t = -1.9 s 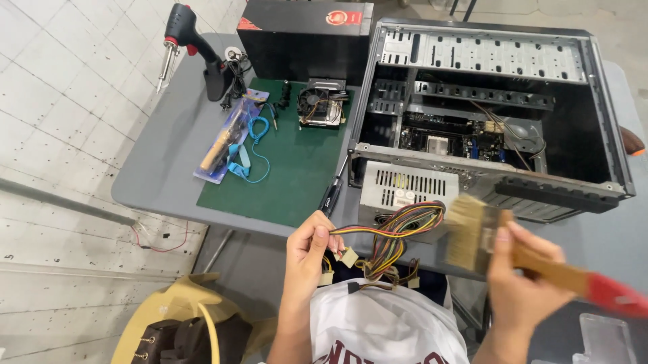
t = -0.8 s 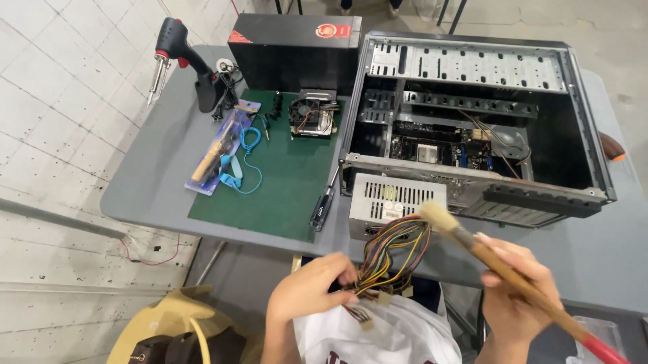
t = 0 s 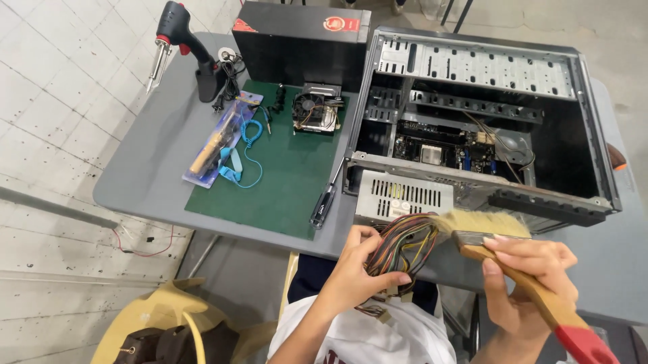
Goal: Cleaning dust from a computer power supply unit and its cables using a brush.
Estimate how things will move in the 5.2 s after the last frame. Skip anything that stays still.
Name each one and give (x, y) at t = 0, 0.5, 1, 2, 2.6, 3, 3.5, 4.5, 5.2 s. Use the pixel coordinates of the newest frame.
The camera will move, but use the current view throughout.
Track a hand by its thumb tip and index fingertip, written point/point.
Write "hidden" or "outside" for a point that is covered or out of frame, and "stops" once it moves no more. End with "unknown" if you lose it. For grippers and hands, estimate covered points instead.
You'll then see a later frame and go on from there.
wide wooden paintbrush with red-tipped handle: (506, 259) (511, 272) (515, 263) (520, 268) (500, 251) (504, 243) (511, 251) (519, 238) (508, 232)
gray power supply unit with colored cables: (404, 204) (404, 202) (403, 203) (406, 197) (407, 194) (407, 195) (406, 197) (406, 196) (408, 191)
left hand: (409, 276)/(395, 253) (391, 254)/(398, 249) (396, 256)/(378, 262) (393, 247)/(403, 249) (396, 250)/(391, 254) (398, 252)/(382, 256) (398, 249)/(393, 256) (390, 247)/(395, 250) (426, 237)/(428, 206)
right hand: (486, 259)/(493, 264) (504, 277)/(512, 279) (521, 267)/(530, 274) (544, 275)/(549, 275) (497, 256)/(504, 248) (491, 247)/(506, 240) (512, 251)/(534, 255) (508, 232)/(529, 231) (495, 231)/(507, 207)

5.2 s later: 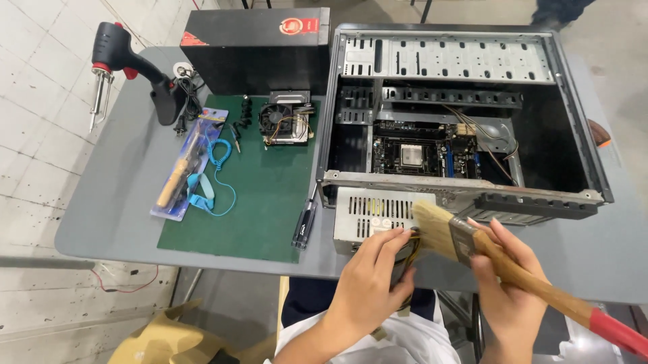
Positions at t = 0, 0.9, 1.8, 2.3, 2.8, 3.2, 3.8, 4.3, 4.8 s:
wide wooden paintbrush with red-tipped handle: (496, 255) (461, 291) (463, 299) (480, 324) (498, 296) (500, 307) (485, 313) (497, 305) (456, 322)
left hand: (410, 267)/(407, 234) (397, 253)/(402, 241) (379, 251)/(389, 234) (378, 248)/(391, 234) (384, 252)/(392, 235) stops
right hand: (483, 256)/(493, 224) (443, 284)/(455, 283) (441, 296)/(458, 297) (461, 334)/(475, 324) (477, 303)/(495, 301) (472, 305)/(488, 308) (463, 318)/(477, 324) (472, 304)/(486, 311) (449, 318)/(456, 333)

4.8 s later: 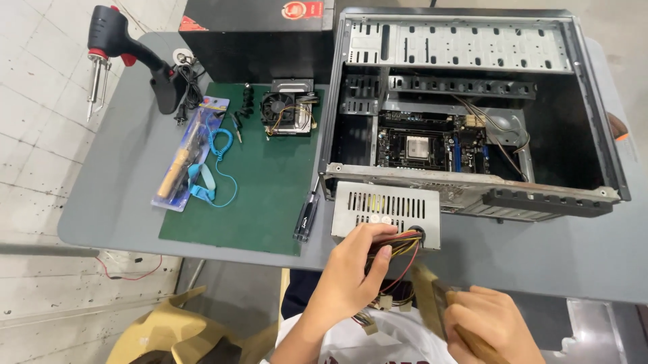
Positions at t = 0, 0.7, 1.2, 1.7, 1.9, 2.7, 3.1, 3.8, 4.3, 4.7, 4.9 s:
wide wooden paintbrush with red-tipped handle: (458, 318) (515, 328) (504, 318) (418, 293) (409, 292) (541, 303) (538, 247) (522, 233) (548, 250) (476, 241) (465, 240)
gray power supply unit with colored cables: (387, 214) (384, 212) (382, 213) (382, 215) (381, 214) (382, 215) (383, 220) (385, 228) (385, 225) (383, 228) (381, 234)
left hand: (386, 248)/(394, 230) (382, 255)/(402, 228) (382, 257)/(400, 232) (382, 254)/(401, 231) (380, 255)/(401, 232) (415, 293)/(402, 232) (380, 282)/(398, 242) (382, 288)/(400, 252) (384, 285)/(401, 247) (384, 291)/(400, 254) (382, 295)/(399, 262)
right hand: (450, 314)/(457, 330) (492, 324)/(499, 319) (481, 315)/(484, 318) (413, 297)/(415, 308) (402, 298)/(411, 311) (543, 302)/(525, 305) (528, 245)/(522, 227) (515, 233)/(508, 222) (551, 247)/(555, 239) (459, 240)/(443, 241) (449, 248)/(439, 220)

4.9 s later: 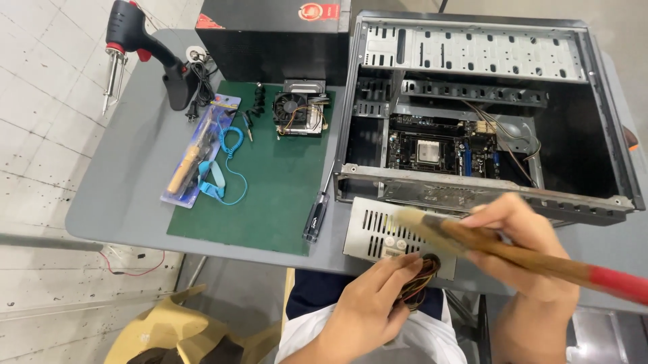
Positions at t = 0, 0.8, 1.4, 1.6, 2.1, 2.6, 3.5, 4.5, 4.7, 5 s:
wide wooden paintbrush with red-tipped handle: (488, 245) (447, 227) (469, 235) (435, 217) (405, 243) (460, 202) (543, 238) (511, 251) (533, 257) (497, 258)
left hand: (399, 297)/(418, 265) (395, 297)/(419, 268) (398, 297)/(418, 263) (398, 296)/(419, 260) (398, 299)/(417, 269) (398, 300)/(420, 267) (400, 296)/(420, 262) (405, 286)/(425, 254) stops
right hand: (471, 252)/(462, 223) (450, 230)/(431, 216) (446, 240)/(444, 222) (418, 218)/(416, 197) (402, 242)/(391, 224) (415, 215)/(413, 189) (546, 238)/(571, 222) (500, 246)/(507, 233) (527, 258)/(539, 243) (489, 254)/(493, 242)

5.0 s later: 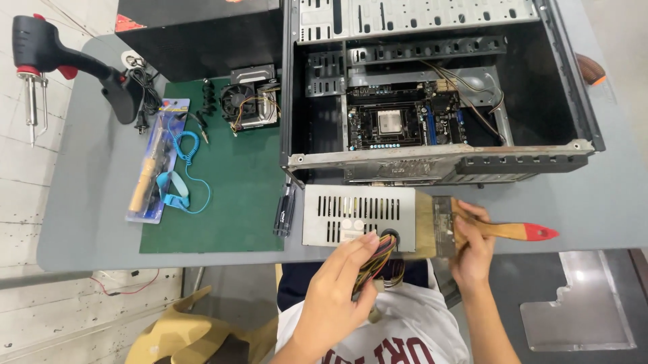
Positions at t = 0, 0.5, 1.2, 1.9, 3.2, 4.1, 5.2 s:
wide wooden paintbrush with red-tipped handle: (468, 226) (480, 231) (522, 243) (501, 219) (455, 300) (431, 324) (461, 303)
left hand: (363, 275)/(376, 243) (362, 270)/(373, 232) (362, 276)/(373, 245) (365, 280)/(372, 247) (364, 314)/(359, 300) (352, 297)/(333, 313) (358, 305)/(357, 320)
right hand: (459, 223)/(463, 210) (471, 228)/(475, 215) (541, 249)/(540, 225) (503, 215)/(517, 201) (473, 313)/(470, 288) (457, 336)/(453, 329) (477, 291)/(472, 261)

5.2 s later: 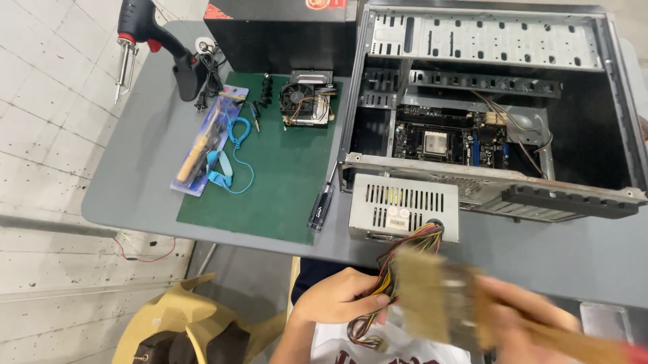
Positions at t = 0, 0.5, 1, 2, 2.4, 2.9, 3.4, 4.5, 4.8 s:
wide wooden paintbrush with red-tipped handle: (491, 311) (577, 291) (527, 260) (502, 251) (497, 245) stops
gray power supply unit with colored cables: (404, 209) (404, 204) (402, 203) (372, 225) (259, 203) (229, 171) (251, 163) (262, 145) (264, 144)
left hand: (387, 297)/(381, 313) (377, 288)/(368, 249) (373, 242)/(360, 174) (338, 252)/(328, 190) (264, 234)/(267, 173) (243, 198)/(248, 149) (231, 183)/(234, 135) (230, 155)/(236, 108) (234, 153)/(234, 106)
right hand: (511, 301)/(507, 274) (609, 292)/(592, 273) (541, 253)/(531, 243) (507, 243)/(499, 233) (503, 237)/(495, 228) (501, 233)/(494, 228) (505, 231)/(499, 233) stops

